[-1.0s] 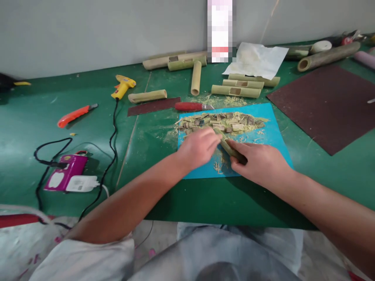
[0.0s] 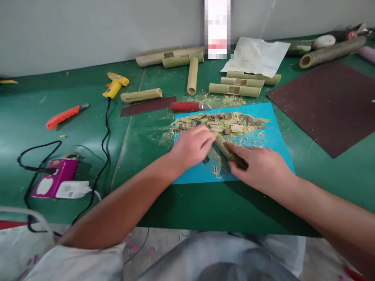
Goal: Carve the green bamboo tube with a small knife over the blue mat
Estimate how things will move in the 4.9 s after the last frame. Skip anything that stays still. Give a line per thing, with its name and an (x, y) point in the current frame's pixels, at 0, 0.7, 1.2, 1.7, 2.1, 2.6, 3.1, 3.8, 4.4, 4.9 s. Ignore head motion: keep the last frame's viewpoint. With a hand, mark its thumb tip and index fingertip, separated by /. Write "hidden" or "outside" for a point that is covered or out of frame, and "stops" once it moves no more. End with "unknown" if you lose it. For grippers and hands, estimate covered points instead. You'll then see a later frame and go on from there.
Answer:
small knife blade: (211, 135) (208, 130) (215, 137) (217, 140) (210, 131) (209, 131) (211, 131) (209, 132) (216, 141) (215, 141)

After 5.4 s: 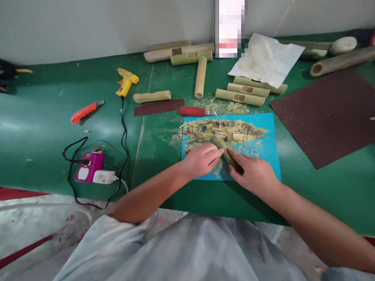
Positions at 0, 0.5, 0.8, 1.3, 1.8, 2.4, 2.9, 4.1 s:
small knife blade: (218, 148) (220, 150) (216, 144) (216, 142) (215, 142) (224, 156) (226, 159) (212, 136)
left hand: (218, 148)/(219, 149) (220, 151)/(221, 151) (221, 153)/(223, 152) (221, 154)/(223, 152) (221, 154)/(222, 153) (224, 158)/(227, 155) (224, 160)/(227, 157) (220, 149)/(221, 149)

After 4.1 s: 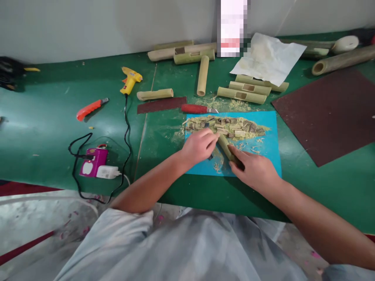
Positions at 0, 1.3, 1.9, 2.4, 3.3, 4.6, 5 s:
small knife blade: (213, 133) (218, 142) (223, 150) (215, 133) (219, 139) (213, 135) (222, 141)
left hand: (220, 146)/(221, 146) (221, 146)/(223, 145) (225, 154)/(227, 152) (217, 138)/(220, 135) (220, 144)/(224, 143) (215, 138)/(218, 136) (222, 146)/(224, 145)

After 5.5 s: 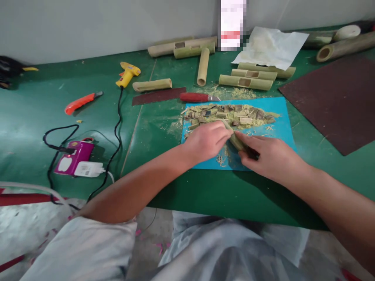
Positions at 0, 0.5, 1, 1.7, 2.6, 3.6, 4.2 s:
small knife blade: (227, 130) (223, 125) (219, 120) (218, 120) (220, 121) (229, 130) (222, 124)

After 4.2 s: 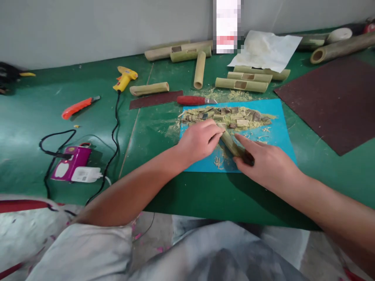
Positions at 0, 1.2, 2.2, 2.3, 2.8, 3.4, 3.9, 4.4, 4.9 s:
small knife blade: (219, 128) (218, 128) (227, 142) (218, 128) (218, 127) (219, 129) (218, 125) (232, 147) (230, 146)
left hand: (227, 141)/(227, 141) (225, 139)/(226, 139) (230, 145)/(229, 148) (227, 141)/(227, 143) (226, 140)/(227, 142) (225, 138)/(225, 139) (224, 136)/(225, 138) (230, 145)/(227, 149) (228, 144)/(227, 148)
right hand: (239, 157)/(234, 136) (239, 157)/(243, 158) stops

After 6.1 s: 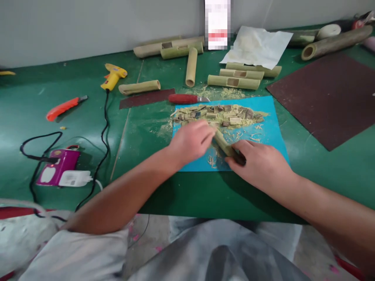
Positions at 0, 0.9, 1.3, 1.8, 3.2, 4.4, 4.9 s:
small knife blade: (211, 128) (212, 129) (221, 140) (223, 146) (220, 142) (203, 121) (206, 123)
left hand: (219, 141)/(220, 142) (219, 139)/(220, 140) (220, 140)/(221, 141) (221, 144)/(221, 145) (218, 140)/(220, 140) (205, 123)/(208, 124) (211, 131)/(216, 127)

